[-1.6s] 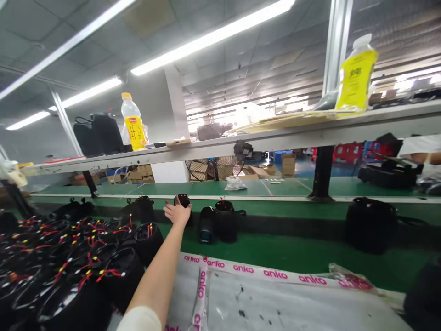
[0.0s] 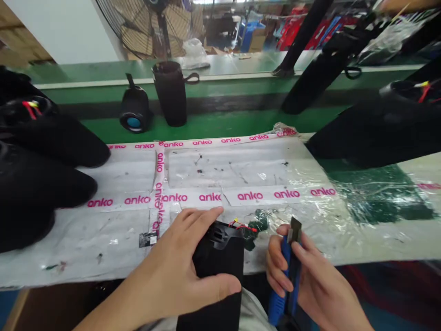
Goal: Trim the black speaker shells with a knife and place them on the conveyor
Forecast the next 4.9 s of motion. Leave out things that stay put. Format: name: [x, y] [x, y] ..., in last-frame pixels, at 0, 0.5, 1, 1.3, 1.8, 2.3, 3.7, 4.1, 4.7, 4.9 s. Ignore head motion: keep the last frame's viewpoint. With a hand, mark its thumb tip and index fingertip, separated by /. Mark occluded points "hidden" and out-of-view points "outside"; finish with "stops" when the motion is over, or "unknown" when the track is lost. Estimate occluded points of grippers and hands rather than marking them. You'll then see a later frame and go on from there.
blue utility knife: [286, 276] [284, 272] [271, 271] [268, 269] [285, 276] [274, 262] [268, 273] [282, 290] [310, 323] [315, 325]
black speaker shell: [215, 280] [232, 272] [235, 270] [236, 267] [241, 268] [240, 280] [245, 301] [241, 307] [261, 307] [268, 307]
left hand: [230, 274]/[221, 208] [248, 294]/[252, 225] [244, 290]/[259, 227] [242, 290]/[262, 223] [243, 282]/[270, 230] [245, 274]/[263, 233] [263, 275]/[271, 240] [266, 269]/[253, 227] [283, 302]/[266, 238] [283, 317]/[274, 241]
right hand: [298, 240]/[281, 240] [292, 274]/[259, 259] [295, 276]/[261, 259] [292, 270]/[263, 256] [284, 275]/[264, 259] [300, 314]/[271, 285] [282, 298]/[279, 283] unknown

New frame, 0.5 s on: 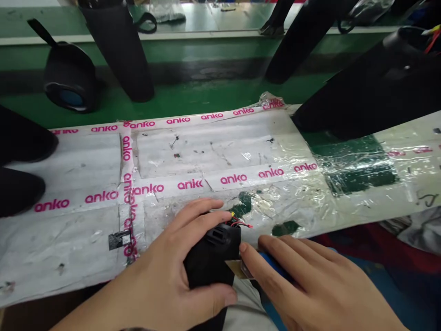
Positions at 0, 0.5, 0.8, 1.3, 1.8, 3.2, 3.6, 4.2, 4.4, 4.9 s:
blue utility knife: [265, 264] [252, 262] [249, 263] [266, 264] [256, 247] [250, 259] [263, 275] [288, 305] [293, 306] [293, 289]
black speaker shell: [210, 271] [213, 267] [215, 266] [219, 267] [218, 281] [224, 301] [219, 310] [241, 300] [248, 300] [252, 294]
left hand: [228, 289]/[232, 216] [224, 284]/[239, 217] [222, 284]/[242, 215] [224, 276]/[251, 222] [226, 268]/[244, 225] [244, 266]/[252, 230] [247, 262]/[233, 218] [264, 293]/[248, 226] [263, 311]/[256, 229] [277, 284]/[246, 225]
right hand: [274, 265]/[239, 252] [276, 265]/[242, 251] [274, 263]/[243, 247] [265, 261]/[245, 248] [280, 296]/[252, 273] [263, 280]/[260, 269] unknown

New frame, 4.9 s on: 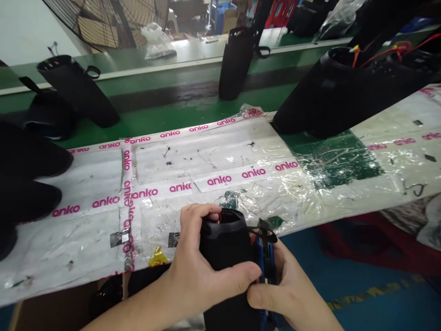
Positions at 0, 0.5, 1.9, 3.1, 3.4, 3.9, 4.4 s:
blue utility knife: [266, 271] [266, 269] [240, 250] [236, 253] [235, 251] [250, 251] [235, 248]
black speaker shell: [227, 274] [198, 277] [203, 259] [202, 252] [204, 250] [206, 255] [205, 254]
left hand: [248, 264]/[220, 214] [217, 274]/[197, 231] [210, 255]/[210, 222] [205, 259]/[204, 227] [210, 257]/[210, 228] [211, 248]/[206, 229] [209, 253]/[206, 233]
right hand: [254, 295]/[241, 237] [263, 271]/[247, 234] [265, 246]/[236, 234] [255, 253]/[235, 238] [257, 254]/[237, 241] [268, 258]/[248, 251] [261, 250]/[239, 246]

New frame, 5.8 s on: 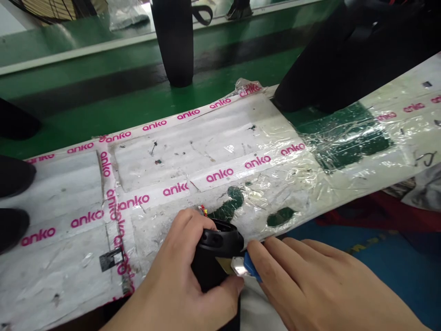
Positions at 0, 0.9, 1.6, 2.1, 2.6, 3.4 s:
blue utility knife: [248, 266] [244, 259] [240, 251] [252, 262] [266, 275] [272, 290]
black speaker shell: [216, 274] [216, 271] [223, 274] [215, 279] [215, 287] [237, 289]
left hand: [220, 268]/[223, 250] [221, 270]/[221, 250] [228, 266]/[224, 249] [223, 261]/[215, 240] [224, 307]/[211, 223] [258, 292]/[247, 239]
right hand: [271, 263]/[250, 256] [276, 263]/[246, 250] [287, 271]/[252, 248] unknown

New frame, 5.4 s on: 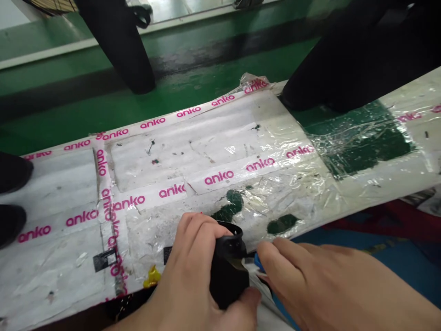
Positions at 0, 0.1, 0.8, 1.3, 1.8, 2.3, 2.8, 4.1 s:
blue utility knife: [257, 264] [251, 256] [248, 266] [241, 261] [241, 258] [258, 268] [249, 262] [273, 244]
black speaker shell: [227, 280] [228, 281] [219, 291] [219, 288] [218, 279] [217, 280] [217, 279] [218, 296]
left hand: [231, 280]/[233, 247] [229, 275]/[231, 247] [228, 281]/[220, 250] [227, 284]/[222, 252] [232, 282]/[220, 248] [234, 278]/[219, 249] [227, 276]/[224, 242] [231, 303]/[215, 222]
right hand: [294, 279]/[266, 271] [287, 270]/[267, 273] [273, 268]/[252, 263] [278, 269]/[250, 255] [282, 273]/[253, 257] [274, 259]/[253, 254] [278, 264]/[251, 251] [261, 250]/[252, 236]

